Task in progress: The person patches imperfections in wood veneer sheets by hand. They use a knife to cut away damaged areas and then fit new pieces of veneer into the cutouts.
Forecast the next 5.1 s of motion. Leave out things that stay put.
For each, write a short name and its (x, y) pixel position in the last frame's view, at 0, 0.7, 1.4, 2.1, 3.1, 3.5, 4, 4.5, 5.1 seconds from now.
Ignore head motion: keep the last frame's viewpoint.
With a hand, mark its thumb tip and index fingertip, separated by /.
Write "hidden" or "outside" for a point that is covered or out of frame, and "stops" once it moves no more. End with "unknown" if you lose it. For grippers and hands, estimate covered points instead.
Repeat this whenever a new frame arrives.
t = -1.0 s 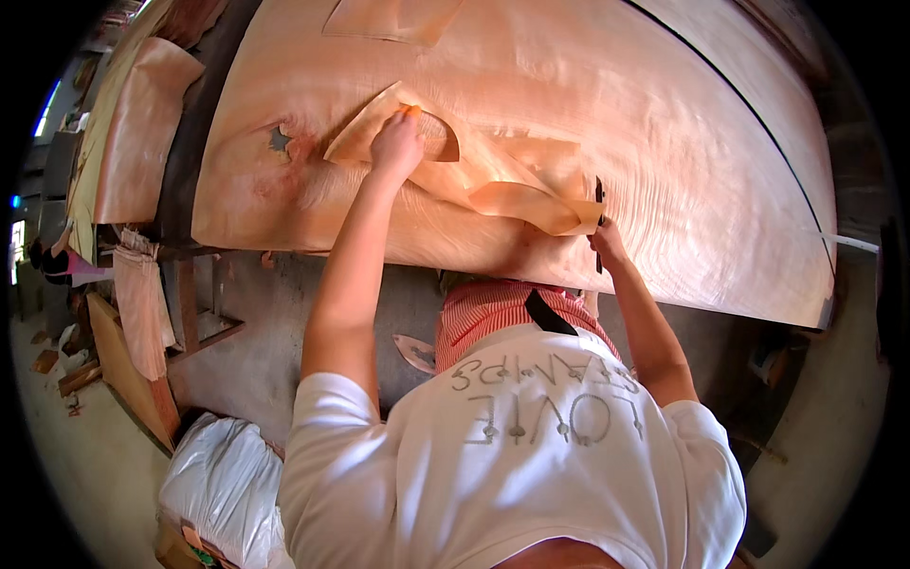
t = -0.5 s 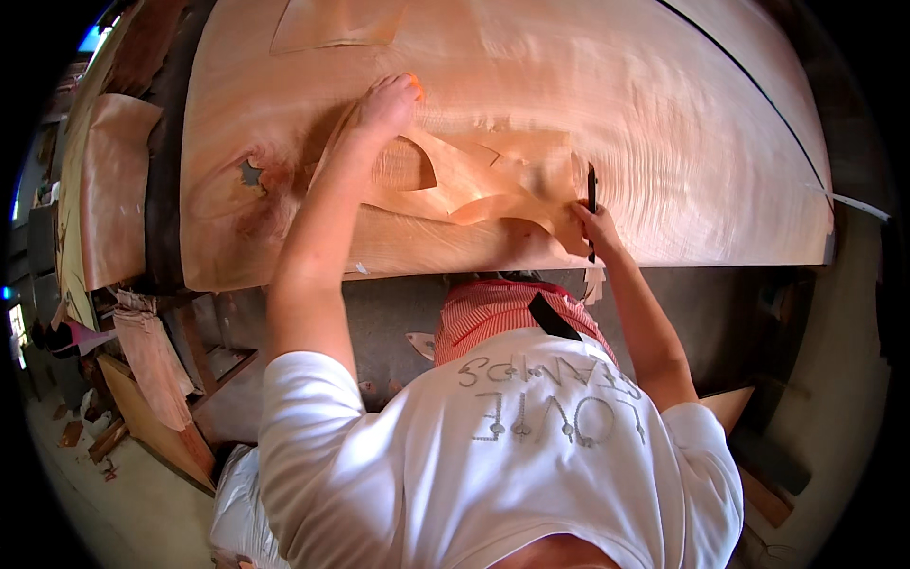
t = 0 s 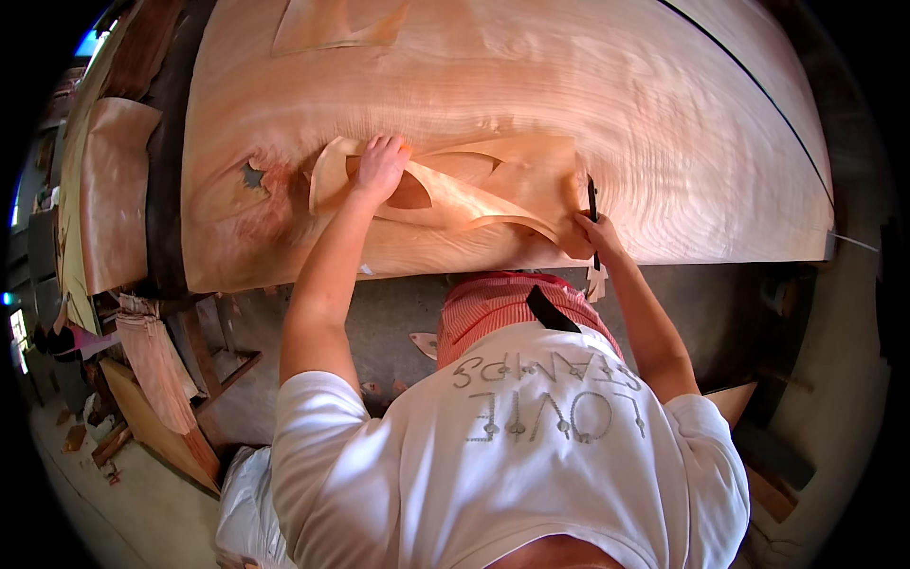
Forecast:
veneer offcut with leaf-shaped holes: (452, 185) (440, 155) (448, 195) (436, 199) stops
black-handled knife: (593, 220) (599, 204) (593, 224) (598, 205) (512, 210) (587, 190) (512, 173) (544, 151) (581, 229)
left hand: (402, 154)/(403, 152) (321, 200)/(328, 175) (466, 234)/(445, 201) (489, 219)/(475, 185) (478, 197)/(469, 180) (489, 197)/(471, 180) (491, 197)/(472, 180) (495, 193)/(485, 174) (515, 195)/(512, 170)
right hand: (575, 215)/(574, 223) (584, 194)/(581, 198) (575, 217)/(575, 225) (585, 208)/(587, 202) (524, 225)/(529, 228) (615, 188)/(581, 189) (544, 155)/(504, 174) (571, 149)/(535, 154) (587, 252)/(587, 240)

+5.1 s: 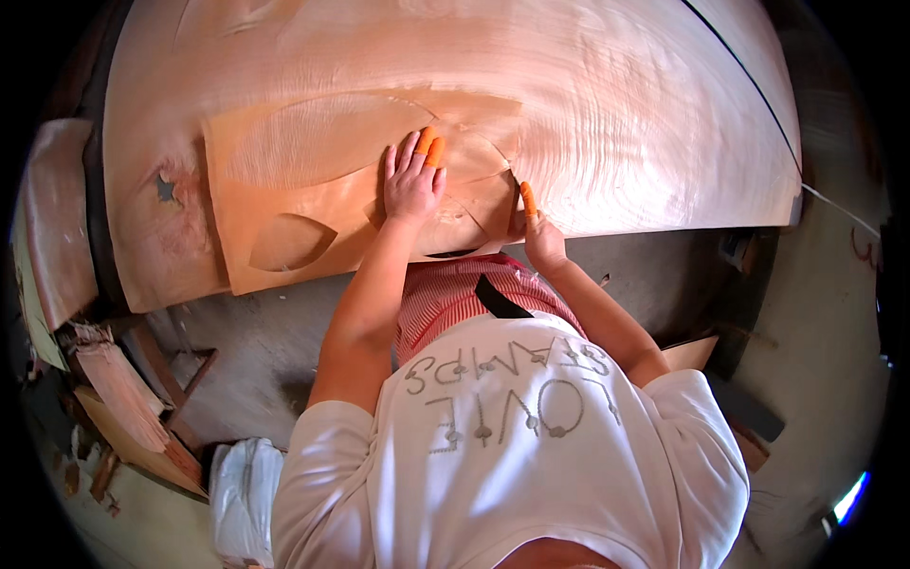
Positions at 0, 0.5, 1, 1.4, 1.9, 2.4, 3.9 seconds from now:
veneer offcut with leaf-shaped holes: (363, 182) (363, 182) (353, 198) (346, 186) (345, 201) (352, 332) hidden
black-handled knife: (522, 199) (533, 117) (492, 214) (484, 162) (487, 151) (482, 146) (867, 277)
leaf-shaped veneer patch: hidden hidden (455, 163) (446, 155) (445, 156) (434, 157) (446, 155)
left hand: (442, 170)/(438, 142) (438, 170)/(435, 143) (419, 169)/(402, 142) (421, 171)/(398, 140) (335, 249)/(331, 237) (365, 363)/(358, 362) (459, 202)/(455, 159)
right hand: (530, 224)/(530, 211) (532, 128)/(535, 110) (493, 213)/(481, 202) (487, 170)/(486, 150) (491, 166)/(493, 146) (483, 162)/(476, 143) (881, 261)/(877, 230)

